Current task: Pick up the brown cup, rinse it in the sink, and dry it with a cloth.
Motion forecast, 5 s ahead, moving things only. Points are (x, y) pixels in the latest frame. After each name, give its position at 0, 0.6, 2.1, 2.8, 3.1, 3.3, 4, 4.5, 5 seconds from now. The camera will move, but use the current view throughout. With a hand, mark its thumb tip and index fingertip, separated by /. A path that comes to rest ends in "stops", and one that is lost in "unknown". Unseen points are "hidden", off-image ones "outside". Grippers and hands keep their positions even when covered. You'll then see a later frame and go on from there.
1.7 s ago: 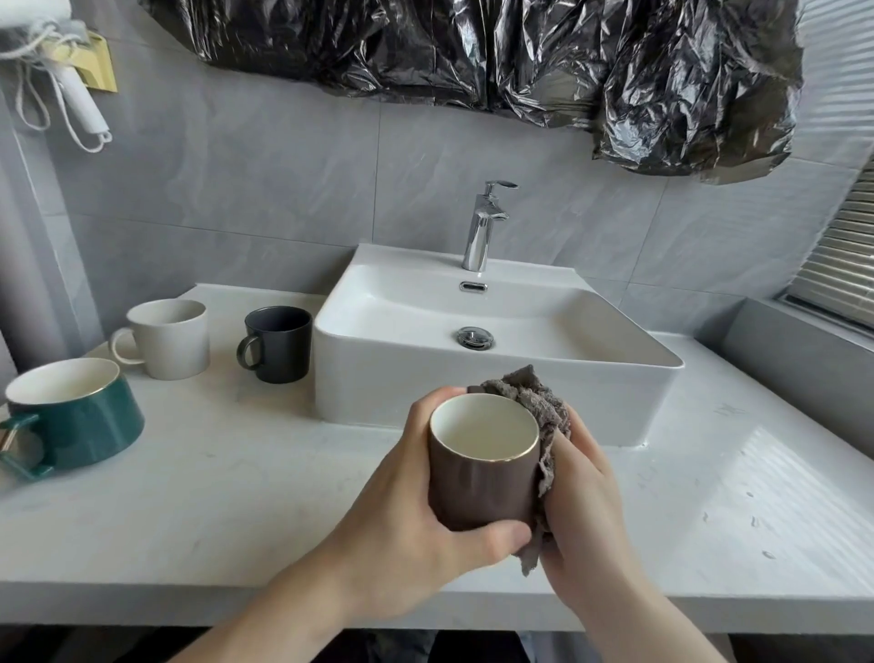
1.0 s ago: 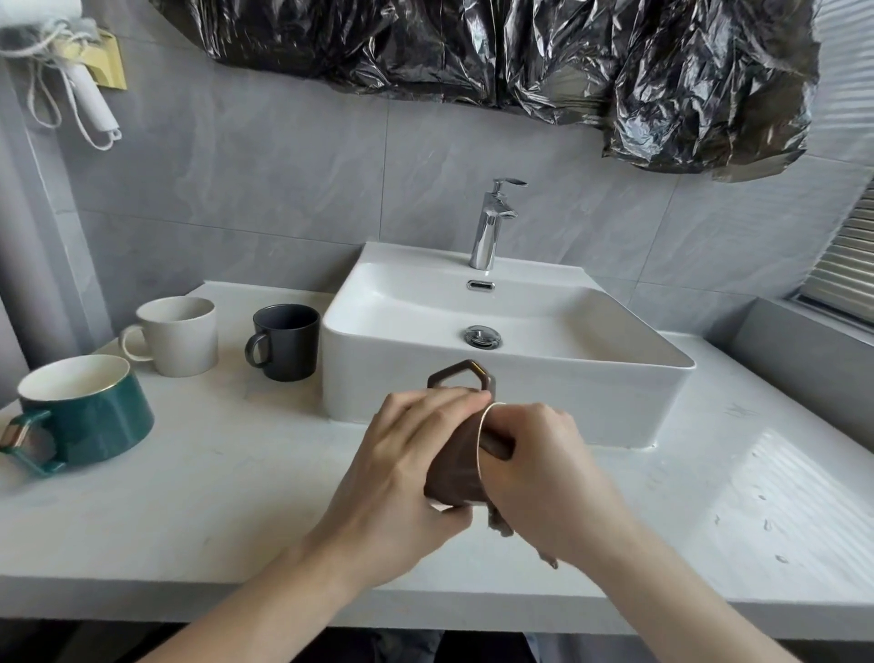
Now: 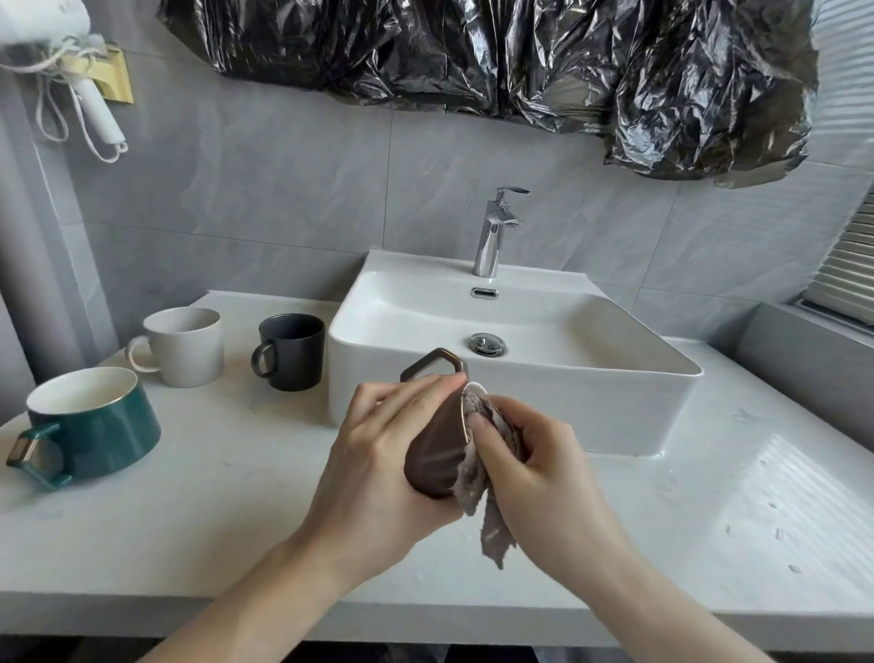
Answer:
brown cup: (441, 443) (466, 438) (445, 405) (451, 423) (435, 398) (435, 415) (410, 381) (382, 298) (344, 240)
grey cloth: (485, 465) (531, 421) (522, 447) (504, 417) (496, 442) (499, 461) (537, 480) (533, 445) (533, 445)
left hand: (462, 485)/(460, 376) (477, 507)/(476, 373) (467, 402)/(471, 390) (448, 386)/(474, 391) (435, 360)/(462, 377) (430, 375)/(462, 390) (440, 395)/(401, 334) (419, 319)/(372, 259) (369, 231)/(322, 217)
right hand: (475, 418)/(466, 454) (532, 408)/(528, 399) (529, 394)/(501, 360) (510, 395)/(496, 344) (497, 475)/(497, 393) (514, 486)/(512, 406) (528, 490)/(515, 447) (476, 362)/(470, 332) (447, 335)/(444, 338)

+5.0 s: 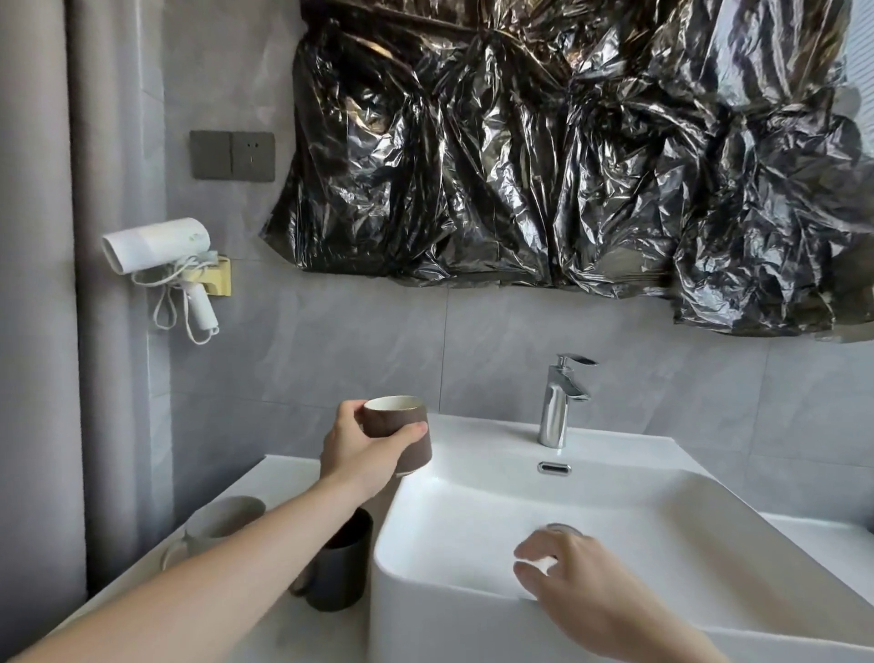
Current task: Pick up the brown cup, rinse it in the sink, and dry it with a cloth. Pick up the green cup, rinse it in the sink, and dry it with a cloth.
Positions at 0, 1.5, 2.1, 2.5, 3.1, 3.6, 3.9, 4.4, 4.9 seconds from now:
brown cup: (397, 432) (457, 407) stops
green cup: outside outside outside outside (419, 473) (532, 436) (550, 445) (560, 431) (577, 440)
left hand: (423, 423)/(377, 406) (451, 424)/(423, 400) outside/(63, 626) outside (372, 458)/(362, 491) (503, 402)/(496, 424) (525, 432)/(518, 446) (535, 429)/(530, 447) (550, 443)/(558, 458)
right hand: (517, 560)/(512, 558) (533, 559)/(536, 576) (469, 619)/(483, 610) (473, 655)/(485, 600) (550, 541)/(542, 521) (637, 442)/(629, 425) (603, 376)/(599, 360) (596, 364)/(588, 353) (596, 360)/(591, 352)

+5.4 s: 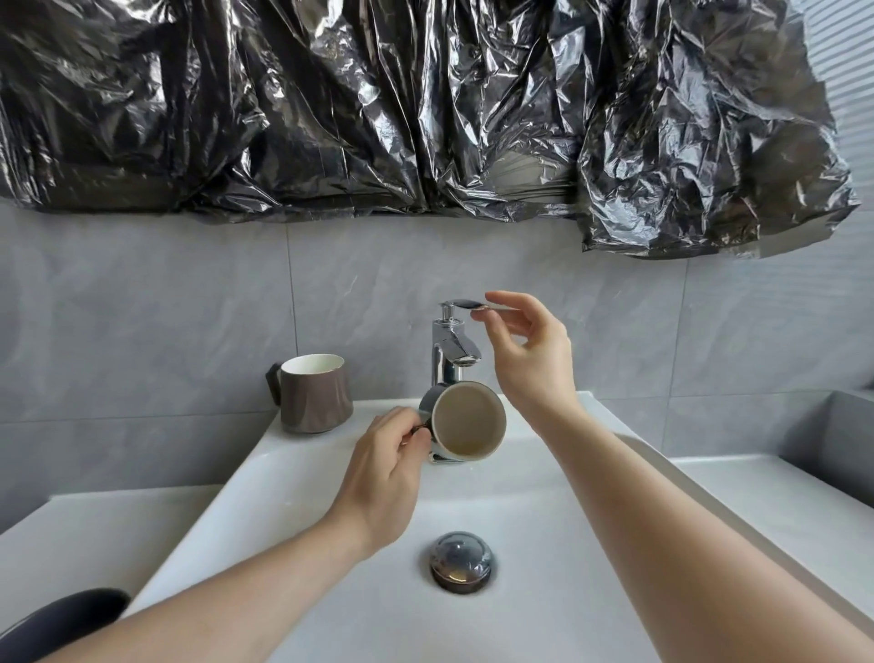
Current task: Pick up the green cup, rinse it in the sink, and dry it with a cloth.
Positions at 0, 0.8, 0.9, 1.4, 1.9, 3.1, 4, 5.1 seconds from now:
green cup: (464, 421) (455, 418) (455, 419) (459, 427) (463, 428) (463, 458) (455, 465) (478, 466)
left hand: (422, 427)/(426, 453) (411, 422)/(424, 437) (411, 422)/(426, 434) (415, 423)/(408, 447) (412, 418)/(417, 440) (417, 429)/(392, 454) (417, 420)/(389, 451) (429, 455)/(439, 481)
right hand: (492, 311)/(486, 300) (490, 323)/(481, 292) (485, 321)/(481, 290) (507, 324)/(497, 298) (472, 490)/(478, 411) (444, 509)/(458, 434) (432, 497)/(447, 446) (456, 500)/(480, 438)

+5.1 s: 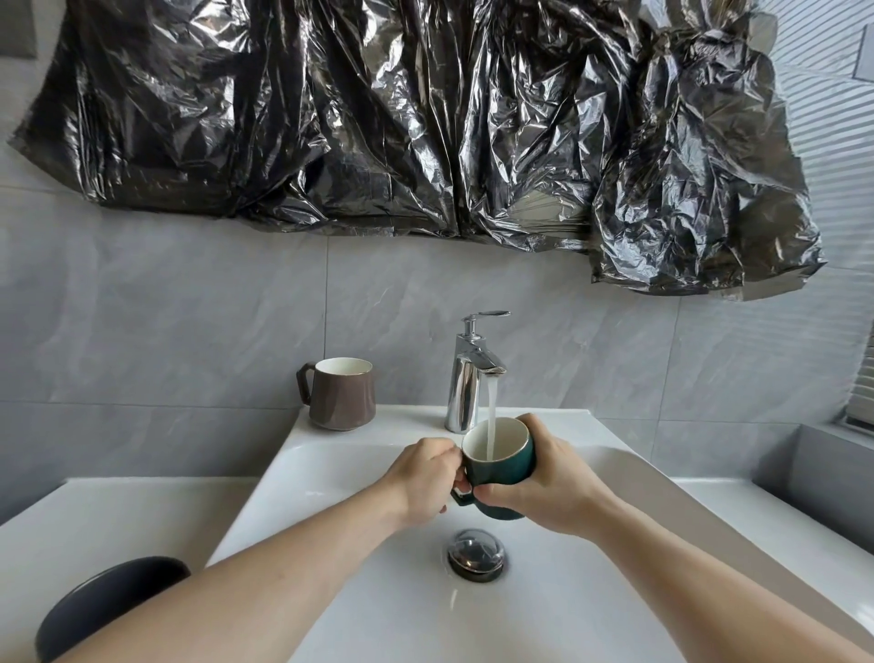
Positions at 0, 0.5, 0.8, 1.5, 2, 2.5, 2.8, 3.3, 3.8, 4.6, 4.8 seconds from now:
green cup: (498, 466) (495, 465) (489, 466) (483, 458) (478, 457) (473, 467) (470, 478) (478, 486) (489, 466) (486, 457) (486, 456)
left hand: (455, 454)/(463, 478) (457, 460)/(456, 493) (462, 457)/(435, 477) (459, 435)/(428, 452) (455, 432)/(426, 447) (454, 441)/(422, 451) (453, 449)/(416, 453) (458, 455)/(425, 460) (462, 434)/(436, 466) (450, 450)/(438, 475) (451, 436)/(433, 478)
right hand: (481, 495)/(500, 442) (485, 509)/(495, 442) (472, 504)/(493, 446) (464, 507)/(484, 433) (462, 501)/(473, 439) (465, 520)/(465, 455) (465, 533)/(457, 463) (471, 545)/(462, 471) (503, 519)/(480, 438) (485, 510)/(482, 436) (479, 509)/(482, 443)

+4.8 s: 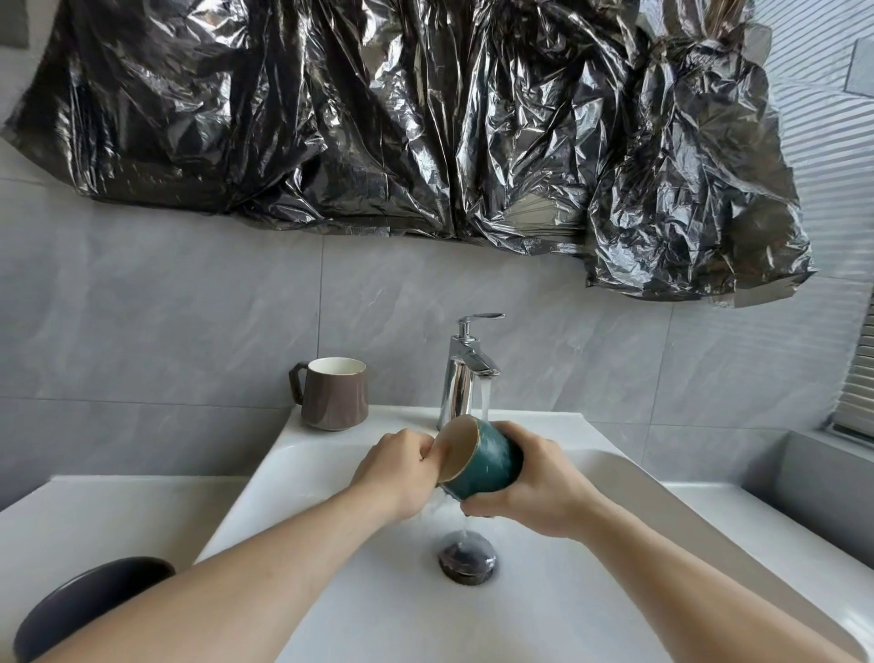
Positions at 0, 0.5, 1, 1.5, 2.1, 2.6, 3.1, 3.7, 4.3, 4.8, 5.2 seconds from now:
green cup: (478, 458) (479, 460) (486, 459) (480, 442) (482, 438) (465, 438) (464, 449) (473, 468) (484, 450) (483, 441) (477, 443)
left hand: (443, 437)/(425, 479) (427, 430)/(434, 470) (467, 420)/(439, 466) (448, 404)/(438, 463) (452, 415)/(438, 451) (424, 406)/(429, 434) (428, 412)/(437, 453) (469, 418)/(461, 452) (464, 424)/(455, 452) (463, 407)/(448, 425) (462, 405)/(465, 433)
right hand: (470, 511)/(475, 445) (467, 467)/(476, 444) (495, 422)/(495, 458) (455, 460)/(490, 440) (468, 460)/(490, 428) (458, 445)/(485, 393) (493, 417)/(471, 433) (478, 429)/(476, 448) (479, 431)/(490, 437) (468, 490)/(500, 421) (469, 491)/(499, 414)

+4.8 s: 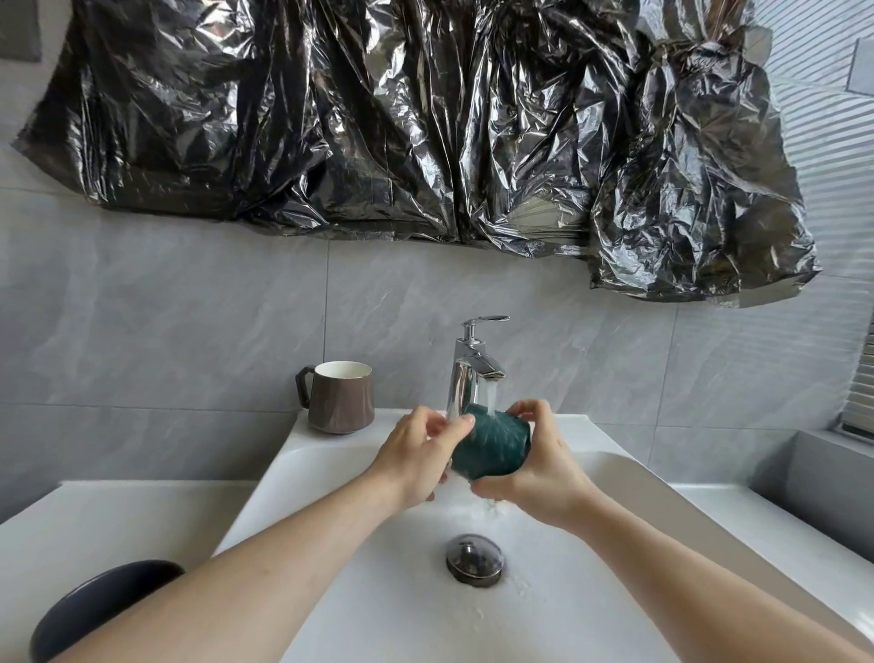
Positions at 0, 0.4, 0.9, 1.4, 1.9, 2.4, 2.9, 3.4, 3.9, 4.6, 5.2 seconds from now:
green cup: (490, 443) (484, 445) (495, 452) (493, 454) (487, 455) (485, 450) (466, 455) (480, 456) (471, 450) (469, 479) (483, 478)
left hand: (469, 409)/(454, 428) (469, 407)/(472, 435) (480, 448)/(477, 423) (492, 446)/(474, 416) (490, 482)/(481, 403) (487, 482)/(468, 392) (489, 482)/(464, 421) (479, 497)/(490, 415) (497, 483)/(466, 407) (479, 433)/(440, 420) (459, 416)/(444, 425)
right hand: (476, 492)/(507, 423) (477, 493)/(505, 416) (482, 501)/(492, 433) (487, 514)/(504, 421) (483, 510)/(511, 449) (476, 505)/(503, 456) (468, 495)/(495, 468) (479, 500)/(486, 488) (505, 470)/(520, 476) (494, 437)/(489, 435) (511, 426)/(494, 440)

